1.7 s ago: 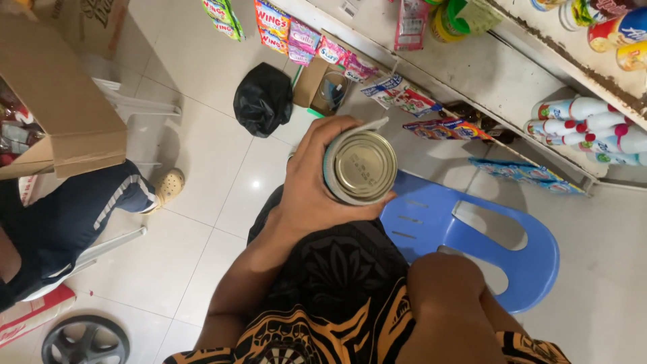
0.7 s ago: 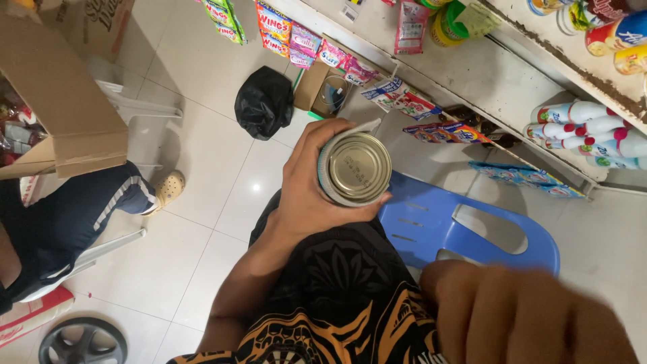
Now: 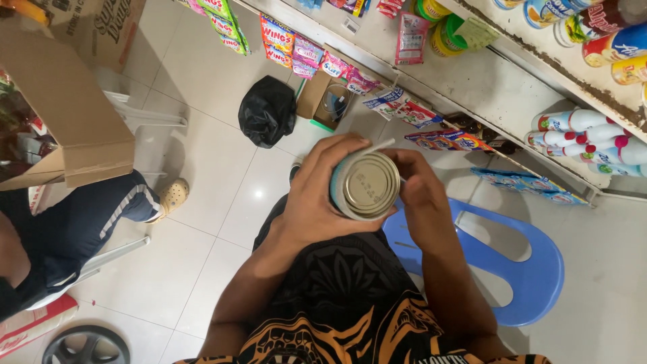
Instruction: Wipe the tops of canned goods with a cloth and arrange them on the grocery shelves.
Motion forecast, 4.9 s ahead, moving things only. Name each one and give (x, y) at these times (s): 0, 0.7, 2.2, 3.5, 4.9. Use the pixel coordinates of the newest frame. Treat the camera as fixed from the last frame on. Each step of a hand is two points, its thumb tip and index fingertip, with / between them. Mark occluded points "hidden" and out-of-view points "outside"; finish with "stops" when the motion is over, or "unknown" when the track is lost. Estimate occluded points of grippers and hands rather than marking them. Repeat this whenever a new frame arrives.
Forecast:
orange-labelled can with gold lid: (369, 184) (375, 193) (370, 200) (373, 195) (364, 218)
teal, grey and blue cloth: (338, 182) (342, 193) (338, 199) (343, 191) (337, 221)
left hand: (389, 211)/(364, 143) (391, 224)/(371, 150) (390, 221)/(369, 153) (392, 221)/(378, 150) (364, 260)/(386, 182)
right hand: (418, 181)/(382, 157) (392, 194)/(373, 174) (395, 202)/(371, 159) (376, 197)/(374, 146) (391, 217)/(355, 145)

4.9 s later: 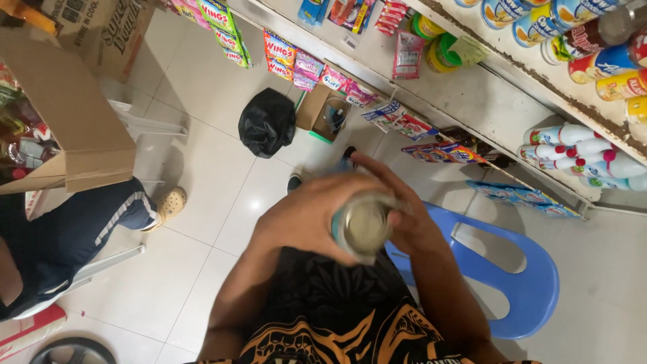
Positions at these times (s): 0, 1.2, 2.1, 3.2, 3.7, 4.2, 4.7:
orange-labelled can with gold lid: (365, 224) (362, 229) (370, 187) (353, 188) (365, 179) (344, 218) (389, 186)
teal, grey and blue cloth: (339, 226) (335, 231) (345, 192) (308, 180) (315, 181) (323, 168) (361, 203)
left hand: (364, 265)/(386, 190) (354, 270)/(381, 196) (386, 218)/(376, 150) (280, 158)/(334, 152) (263, 152)/(328, 132) (263, 151)/(304, 144) (384, 224)/(397, 142)
right hand: (391, 223)/(356, 155) (373, 253)/(347, 156) (382, 192)/(363, 175) (326, 220)/(372, 158) (320, 210)/(388, 145) (320, 258)/(352, 178) (372, 219)/(398, 159)

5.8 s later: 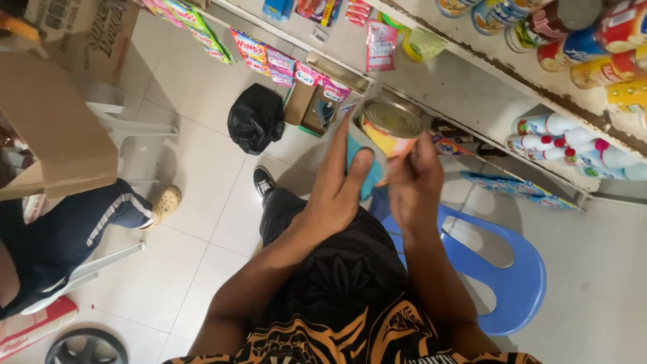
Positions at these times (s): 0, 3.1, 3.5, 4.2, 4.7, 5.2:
orange-labelled can with gold lid: (389, 128) outside outside outside outside hidden
teal, grey and blue cloth: (362, 162) hidden hidden hidden (383, 114) (467, 200)
right hand: (390, 158)/(410, 118) outside outside outside (545, 109)/(598, 93) (524, 248)/(567, 257)

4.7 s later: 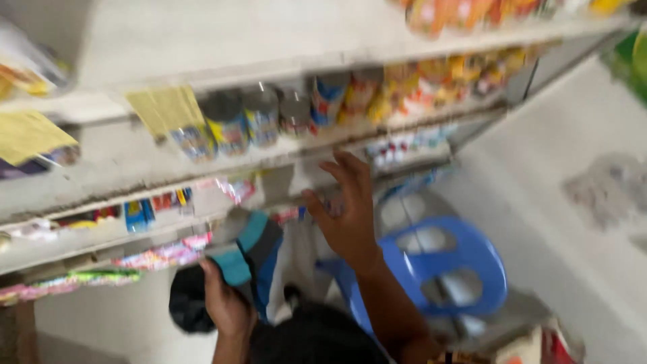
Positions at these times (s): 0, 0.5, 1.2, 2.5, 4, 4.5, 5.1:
teal, grey and blue cloth: (248, 258) (346, 264) (497, 332) (500, 342) (431, 345) (533, 302) (586, 326)
left hand: (207, 266)/(227, 242) (324, 245)/(337, 237) (493, 316)/(491, 310) (502, 324)/(494, 322) (426, 338)/(420, 325) (527, 312)/(510, 308) outside/(573, 323)
right hand: (308, 196)/(322, 166) (404, 267)/(431, 250) (530, 359)/(571, 362) outside (495, 356)/(511, 334) outside/(630, 348) outside/(613, 326)

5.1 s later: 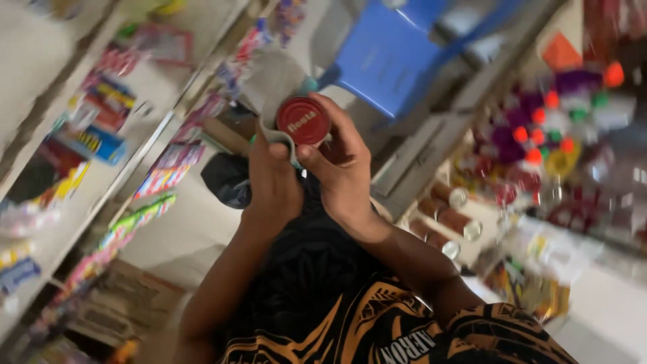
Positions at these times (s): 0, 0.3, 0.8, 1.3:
teal, grey and blue cloth: (273, 101) (225, 174) (195, 161) (240, 179)
red-lidded Fiesta can: (302, 122) (180, 203) (117, 193) (194, 168)
left hand: (278, 146)/(284, 106) (223, 197)/(226, 129) (263, 186)/(181, 139) (292, 184)/(235, 139)
right hand: (284, 147)/(308, 93) (277, 165)/(255, 121) (245, 153)/(231, 119) (256, 160)/(197, 149)

